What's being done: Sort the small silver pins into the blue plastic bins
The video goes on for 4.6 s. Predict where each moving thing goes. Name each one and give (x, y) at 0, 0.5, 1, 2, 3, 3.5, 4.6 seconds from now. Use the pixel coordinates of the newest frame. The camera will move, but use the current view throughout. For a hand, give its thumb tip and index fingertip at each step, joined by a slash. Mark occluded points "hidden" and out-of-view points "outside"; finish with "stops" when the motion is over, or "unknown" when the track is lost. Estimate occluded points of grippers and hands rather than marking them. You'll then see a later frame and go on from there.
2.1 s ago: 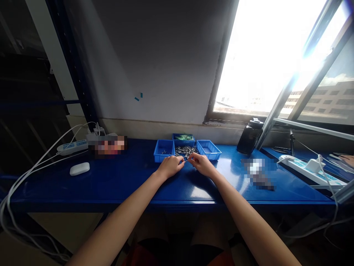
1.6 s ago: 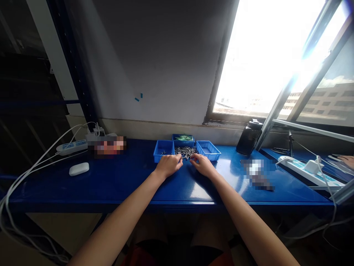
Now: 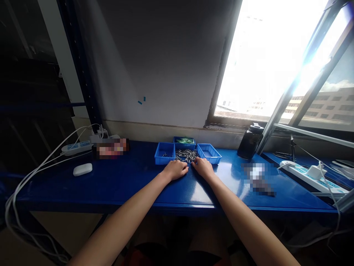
left hand: (189, 168)/(183, 171) (188, 168)/(183, 171) (187, 166)/(185, 165) (190, 167)/(191, 165) (189, 167)/(186, 168) stops
right hand: (193, 163)/(195, 163) (197, 161)/(198, 162) (193, 167)/(193, 170) (192, 167)/(192, 169) (189, 165)/(190, 168) (192, 164)/(192, 166) (193, 168)/(193, 167)

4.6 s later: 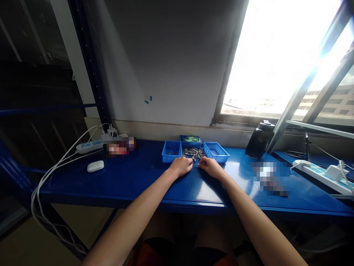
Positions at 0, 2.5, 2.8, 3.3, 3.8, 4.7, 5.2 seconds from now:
right hand: (200, 166)/(201, 166) (182, 168)/(178, 170) (204, 153)/(201, 152) (201, 163)/(198, 164) stops

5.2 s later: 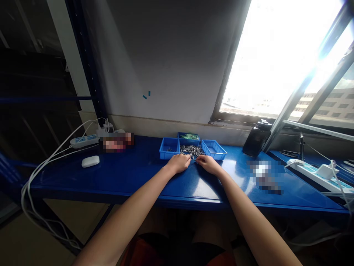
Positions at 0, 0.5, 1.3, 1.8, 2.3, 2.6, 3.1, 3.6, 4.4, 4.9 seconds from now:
left hand: (191, 160)/(188, 162) (192, 161)/(188, 162) (196, 162)/(196, 161) (196, 161)/(196, 162) (191, 161)/(188, 162) (191, 161)/(188, 163) (190, 162)/(188, 163) (192, 159)/(191, 159) (194, 163)/(193, 162) (196, 163)/(194, 162)

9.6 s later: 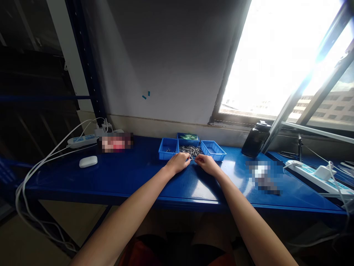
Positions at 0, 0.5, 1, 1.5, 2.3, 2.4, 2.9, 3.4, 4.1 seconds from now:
left hand: (191, 161)/(189, 161) (189, 162)/(189, 162) (194, 162)/(198, 158) (192, 161)/(195, 157) (190, 162)/(187, 164) (189, 162)/(186, 164) (193, 160)/(191, 159) stops

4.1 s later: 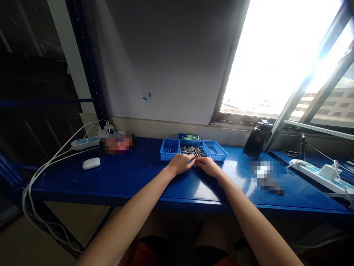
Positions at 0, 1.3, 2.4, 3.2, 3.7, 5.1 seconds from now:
right hand: (195, 163)/(195, 166) (196, 161)/(197, 164) (197, 161)/(196, 163) (196, 159)/(199, 161) (198, 158)/(200, 161) (204, 152)/(202, 151)

